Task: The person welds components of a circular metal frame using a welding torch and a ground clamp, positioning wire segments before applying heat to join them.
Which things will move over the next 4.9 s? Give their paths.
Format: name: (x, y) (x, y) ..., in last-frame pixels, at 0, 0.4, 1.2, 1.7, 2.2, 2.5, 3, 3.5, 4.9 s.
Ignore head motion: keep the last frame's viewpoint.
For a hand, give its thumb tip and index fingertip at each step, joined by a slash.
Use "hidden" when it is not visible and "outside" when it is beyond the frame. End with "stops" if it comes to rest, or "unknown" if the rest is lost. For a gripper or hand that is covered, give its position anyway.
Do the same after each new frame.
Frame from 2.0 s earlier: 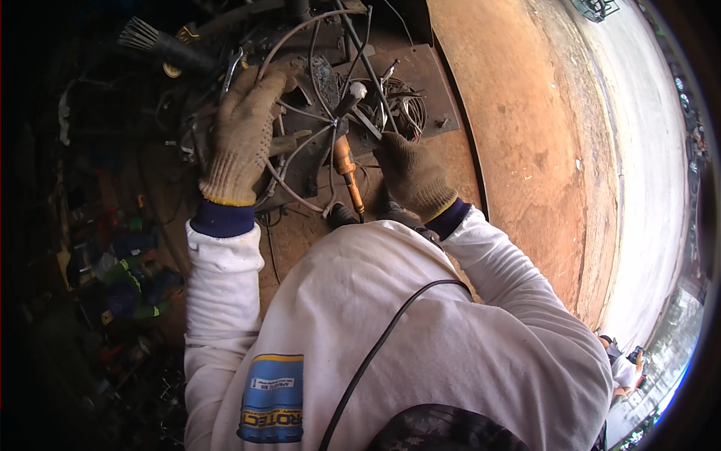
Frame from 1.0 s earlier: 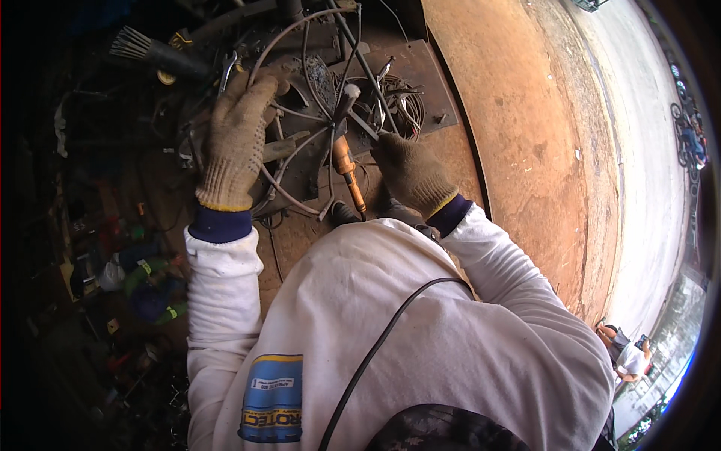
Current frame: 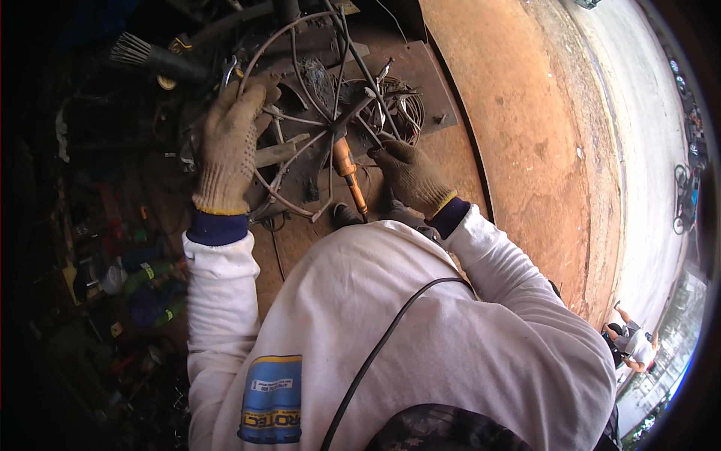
domed metal wire frame: (306, 118) (304, 118) (286, 121) (233, 139) (230, 149) (204, 172) (175, 219) (179, 216) (256, 147)
metal chipping hammer: (357, 113) (364, 105) (397, 99) (398, 119) (399, 126) (367, 105) (260, 76) (249, 88) (236, 112)
left hand: (255, 86)/(269, 80) (255, 89)/(265, 81) (217, 102)/(233, 95) (96, 184)/(125, 140) (102, 220)/(126, 150) (114, 286)/(119, 178) (101, 300)/(105, 240) (84, 259)/(103, 230) (188, 160)/(199, 142)
right hand: (378, 159)/(375, 153) (381, 152)/(378, 150) (407, 139)/(398, 144) (413, 158)/(404, 158) (411, 165)/(404, 169) (382, 152)/(380, 152) (294, 100)/(282, 101) (265, 111)/(267, 104) (393, 135)/(391, 131)

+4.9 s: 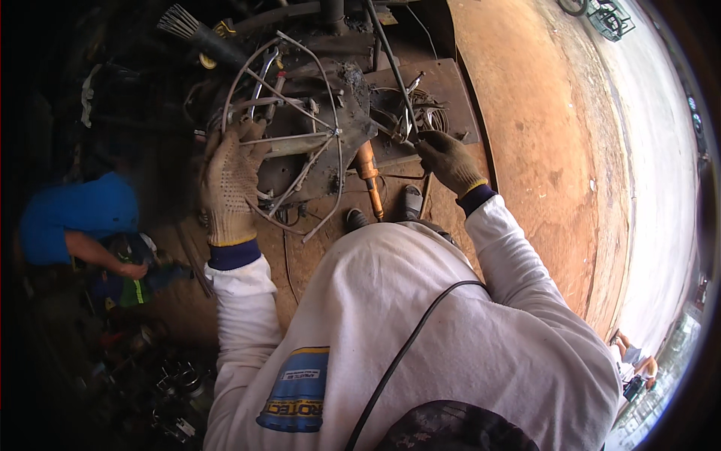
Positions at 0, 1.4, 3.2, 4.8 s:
domed metal wire frame: (291, 135) (313, 132) (308, 130) (308, 136)
welding electrode holder with cable: hidden outside (342, 25) (482, 168)
left hand: (223, 136)/(235, 121) (260, 135)/(272, 123) (258, 148)/(236, 128) (166, 10)/(171, 10)
right hand: (419, 144)/(416, 141) outside (356, 67)/(361, 52) (463, 193)/(473, 181)

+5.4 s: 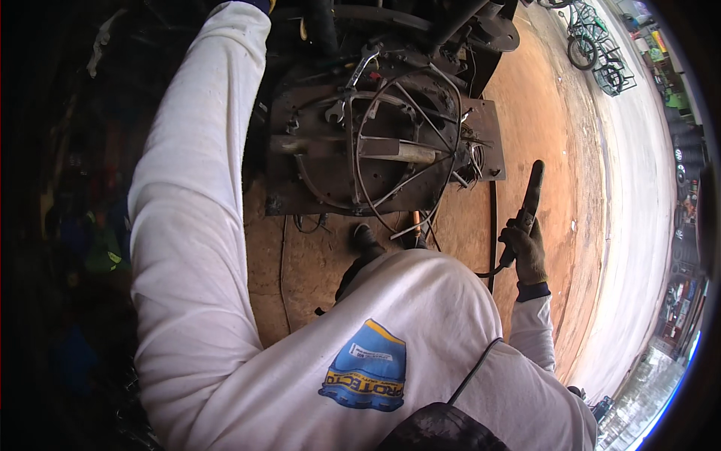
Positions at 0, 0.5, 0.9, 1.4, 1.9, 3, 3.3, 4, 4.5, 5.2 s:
welding electrode holder with cable: (526, 210) (523, 214) (519, 218) (508, 210) (519, 188) (518, 197) (513, 200) (518, 203) stops
thin welding rod: hidden hidden hidden hidden (446, 142) (455, 193) (449, 199) (466, 187) (478, 179) (464, 173)
right hand: (513, 229)/(516, 213) (506, 234)/(512, 221) (502, 236)/(508, 221) (490, 231)/(498, 211) (505, 239)/(501, 192) (522, 256)/(503, 211) (518, 258)/(501, 212) (520, 259)/(505, 211) (523, 263)/(510, 217) (523, 265)/(508, 218)

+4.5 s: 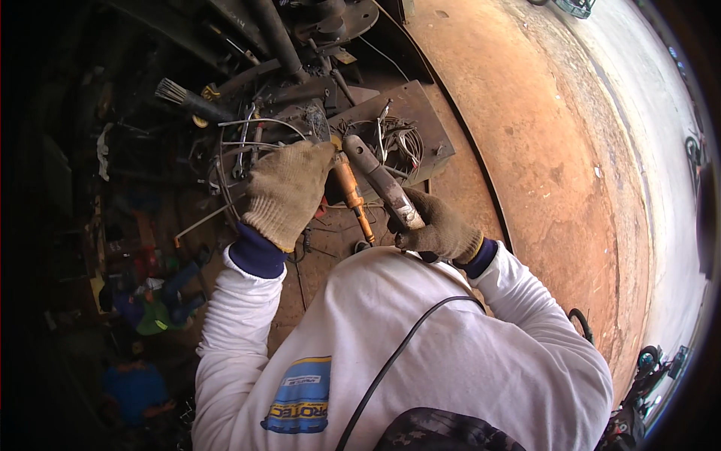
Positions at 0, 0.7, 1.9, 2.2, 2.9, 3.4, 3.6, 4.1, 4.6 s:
domed metal wire frame: (259, 147) (259, 147) (272, 176) (279, 174) (279, 169) (285, 167) (287, 162) stops
welding electrode holder with cable: (384, 185) (383, 186) (488, 165) (489, 180) (469, 173) (471, 167) (474, 165) (469, 166) (465, 169)
thin welding rod: (257, 192) (252, 191) (398, 95) (405, 106) (392, 113) (397, 108) (400, 103) (393, 106) (386, 113)
left hand: (329, 160)/(327, 152) (326, 165)/(325, 152) (235, 174)/(213, 161) (233, 160)/(227, 155) (243, 138)/(245, 131) (251, 146)/(262, 135) (254, 142)/(264, 134) (237, 150)/(253, 147) (235, 137)/(252, 131)
right hand: (399, 247)/(385, 200) (401, 250)/(386, 201) (479, 196)/(481, 170) (476, 213)/(483, 187) (456, 210)/(467, 174) (462, 202)/(470, 172) (464, 197)/(471, 170) (456, 206)/(468, 171) (452, 215)/(467, 172)

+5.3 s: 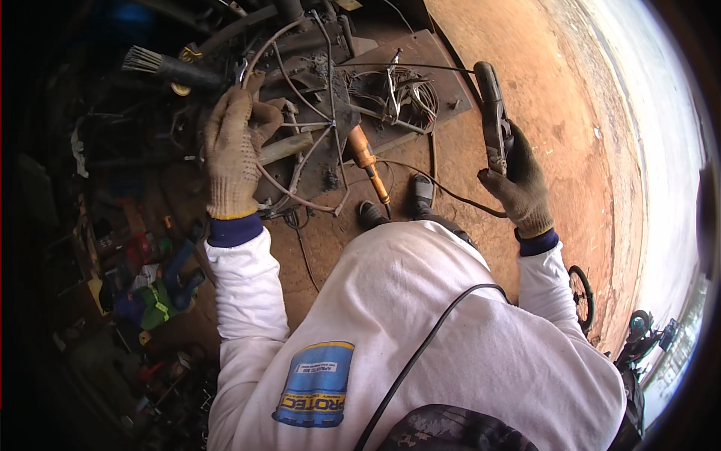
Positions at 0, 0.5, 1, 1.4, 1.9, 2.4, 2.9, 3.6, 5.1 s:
domed metal wire frame: (299, 122) (299, 123) (299, 123) (310, 113) stops
welding electrode holder with cable: (493, 124) (495, 120) (554, 201) (547, 223) (527, 217) (518, 212) (517, 212) (515, 210) (513, 216)
thin welding rod: (406, 64) (410, 60) (473, 107) (465, 134) (442, 139) (434, 137) (432, 137) (430, 137) (427, 140)
left hand: (240, 93)/(261, 83) (248, 94)/(264, 82) (243, 83)/(259, 75) (251, 73)/(266, 64) (248, 80)/(265, 71) (244, 83)/(260, 68) (244, 81)/(260, 67) (246, 80)/(259, 66) (249, 77)/(260, 65)
right hand: (484, 176)/(500, 123) (485, 166)/(491, 128) (529, 247)/(545, 198) (523, 270)/(542, 219) (502, 264)/(526, 210) (495, 256)/(519, 204) (495, 255)/(518, 204) (494, 256)/(515, 205) (489, 261)/(516, 206)

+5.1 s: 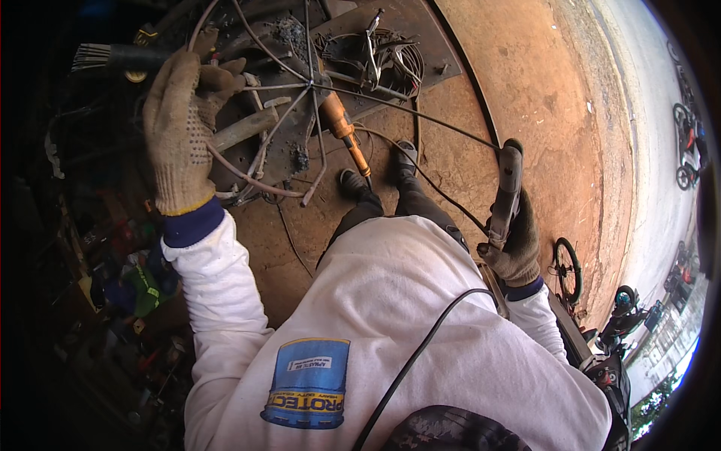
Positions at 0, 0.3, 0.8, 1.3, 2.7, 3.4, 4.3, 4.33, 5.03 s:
welding electrode holder with cable: (506, 197) (508, 194) (505, 128) (485, 112) (473, 111) (472, 106) (489, 48) (490, 48) (483, 50)
thin welding rod: (410, 109) (410, 106) (414, 38) (394, 35) (385, 36) (383, 32) (380, 0) stops
right hand: (479, 246)/(510, 185) (480, 242)/(512, 181) (479, 186)/(506, 132) (462, 174)/(492, 114) (454, 177)/(491, 112) (451, 172)/(491, 106) (481, 114)/(488, 65) (481, 111)/(488, 66) (472, 109)/(489, 53)

